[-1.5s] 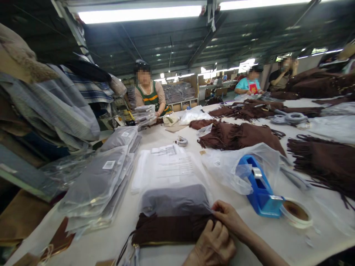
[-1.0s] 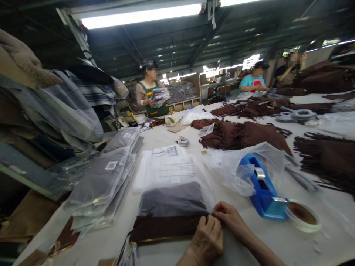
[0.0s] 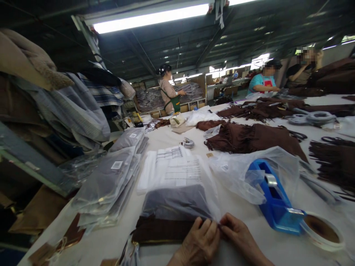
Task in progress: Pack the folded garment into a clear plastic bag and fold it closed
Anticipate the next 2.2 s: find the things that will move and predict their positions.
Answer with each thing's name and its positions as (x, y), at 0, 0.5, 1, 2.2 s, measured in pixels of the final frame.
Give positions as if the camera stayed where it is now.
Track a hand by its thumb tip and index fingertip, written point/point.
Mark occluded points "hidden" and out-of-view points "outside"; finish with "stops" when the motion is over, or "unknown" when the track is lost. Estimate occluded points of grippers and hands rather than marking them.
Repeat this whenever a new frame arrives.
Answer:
folded dark brown garment: (173, 216) (175, 210) (180, 212) (184, 200)
clear plastic bag: (179, 192) (183, 196) (183, 203) (184, 202)
left hand: (217, 238)/(219, 230) (215, 227)/(214, 214) (136, 220)/(141, 204) (138, 226)/(146, 222)

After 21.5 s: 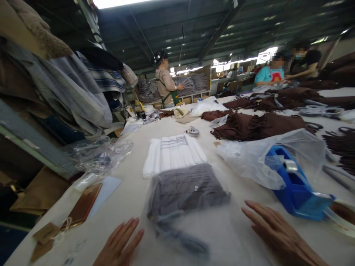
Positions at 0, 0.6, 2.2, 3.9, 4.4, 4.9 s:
clear plastic bag: (189, 213) (189, 199) (196, 225) (189, 223) (191, 223) (195, 227)
left hand: (128, 241)/(147, 231) (147, 210)/(149, 222) (153, 240)/(153, 247) (120, 256)/(139, 240) outside/(153, 252) outside
right hand: (260, 228)/(247, 212) (231, 202)/(234, 217) unknown

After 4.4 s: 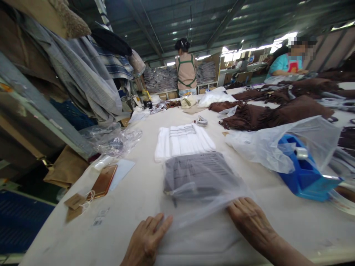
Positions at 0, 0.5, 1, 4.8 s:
clear plastic bag: (201, 199) (204, 203) (205, 206) (200, 177)
left hand: (150, 233)/(170, 219) (143, 245)/(163, 229) (144, 235)/(158, 222) (196, 180)/(199, 169)

